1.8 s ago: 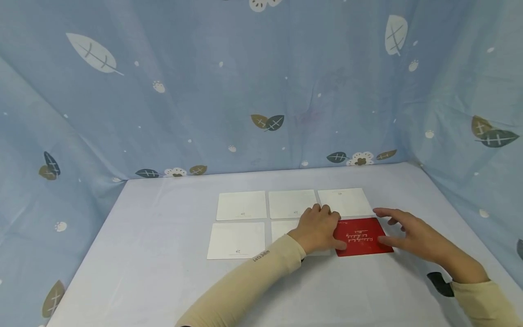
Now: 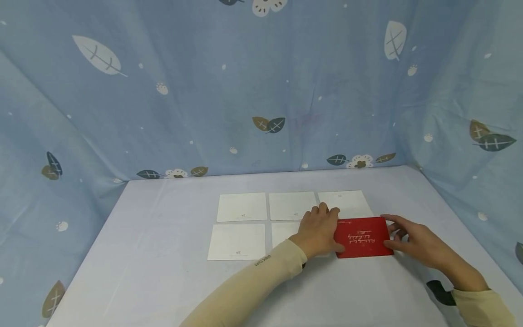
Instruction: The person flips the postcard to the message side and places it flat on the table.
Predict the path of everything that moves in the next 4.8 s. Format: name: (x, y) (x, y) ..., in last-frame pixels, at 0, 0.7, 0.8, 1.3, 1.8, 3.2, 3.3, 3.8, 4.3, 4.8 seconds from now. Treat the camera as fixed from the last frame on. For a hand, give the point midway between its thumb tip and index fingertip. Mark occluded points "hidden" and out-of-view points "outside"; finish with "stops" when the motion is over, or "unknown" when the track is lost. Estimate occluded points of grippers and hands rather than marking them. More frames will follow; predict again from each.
red postcard with white back: (363, 237) (364, 236) (364, 235) (367, 234) (369, 223) (362, 225) (361, 226) (359, 233) stops
left hand: (340, 235) (339, 238) (339, 240) (342, 236) (343, 223) (336, 224) (336, 227) (335, 236) (338, 240) (337, 240)
right hand: (383, 234) (387, 241) (388, 242) (391, 239) (395, 230) (389, 226) (389, 228) (383, 234) (381, 238) (380, 243)

